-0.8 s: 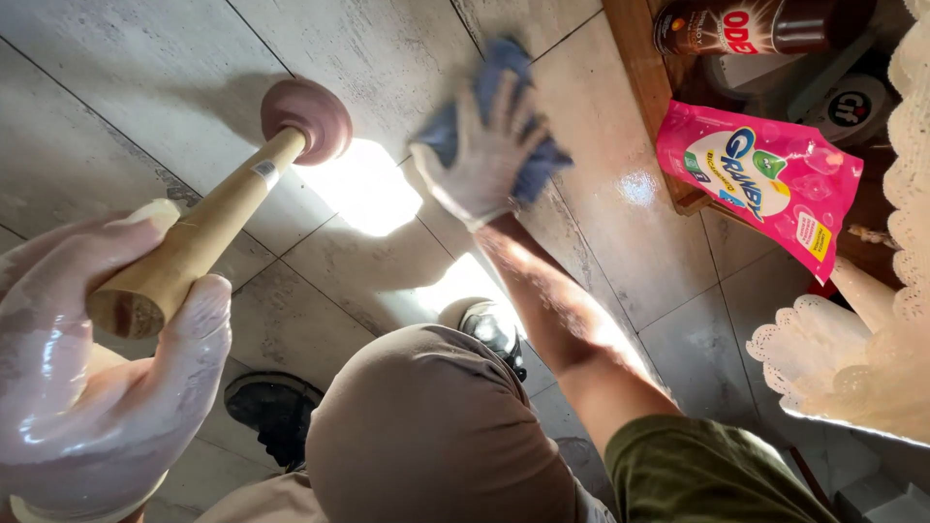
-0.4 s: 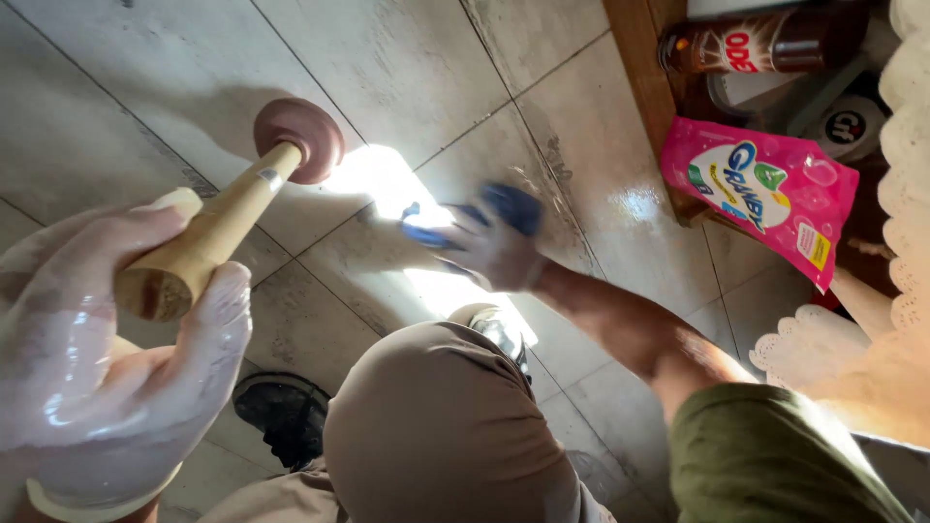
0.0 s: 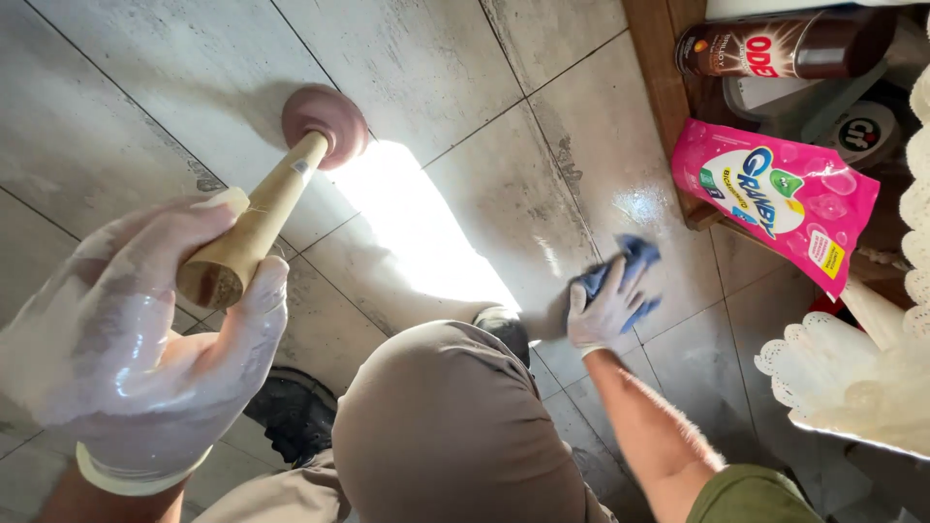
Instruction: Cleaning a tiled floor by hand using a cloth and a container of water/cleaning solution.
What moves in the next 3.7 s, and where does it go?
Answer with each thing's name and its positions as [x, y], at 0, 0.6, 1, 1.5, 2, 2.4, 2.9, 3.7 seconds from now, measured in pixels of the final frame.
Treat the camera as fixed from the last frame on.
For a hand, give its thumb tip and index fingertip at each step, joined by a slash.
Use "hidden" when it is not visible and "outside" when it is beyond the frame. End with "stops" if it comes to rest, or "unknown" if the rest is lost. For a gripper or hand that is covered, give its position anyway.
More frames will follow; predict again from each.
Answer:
blue cleaning cloth: [616, 283] [482, 38] [295, 147] [559, 96] [592, 120] [458, 174] [559, 228] [424, 204]
plunger with wooden handle: [279, 196] [138, 227] outside [78, 236] [77, 236] [154, 219] [196, 215] [285, 199]
left hand: [269, 253]/[212, 207] [124, 299]/[18, 257] outside [48, 336]/outside [86, 327]/outside [134, 306]/[44, 249] [165, 337]/[187, 310] [303, 269]/[253, 226]
right hand: [574, 282]/[618, 255] [398, 22]/outside [257, 234]/[218, 187] [505, 139]/[517, 84] [552, 157]/[582, 104] [394, 238]/[416, 170] [523, 270]/[524, 223] [364, 242]/[364, 201]

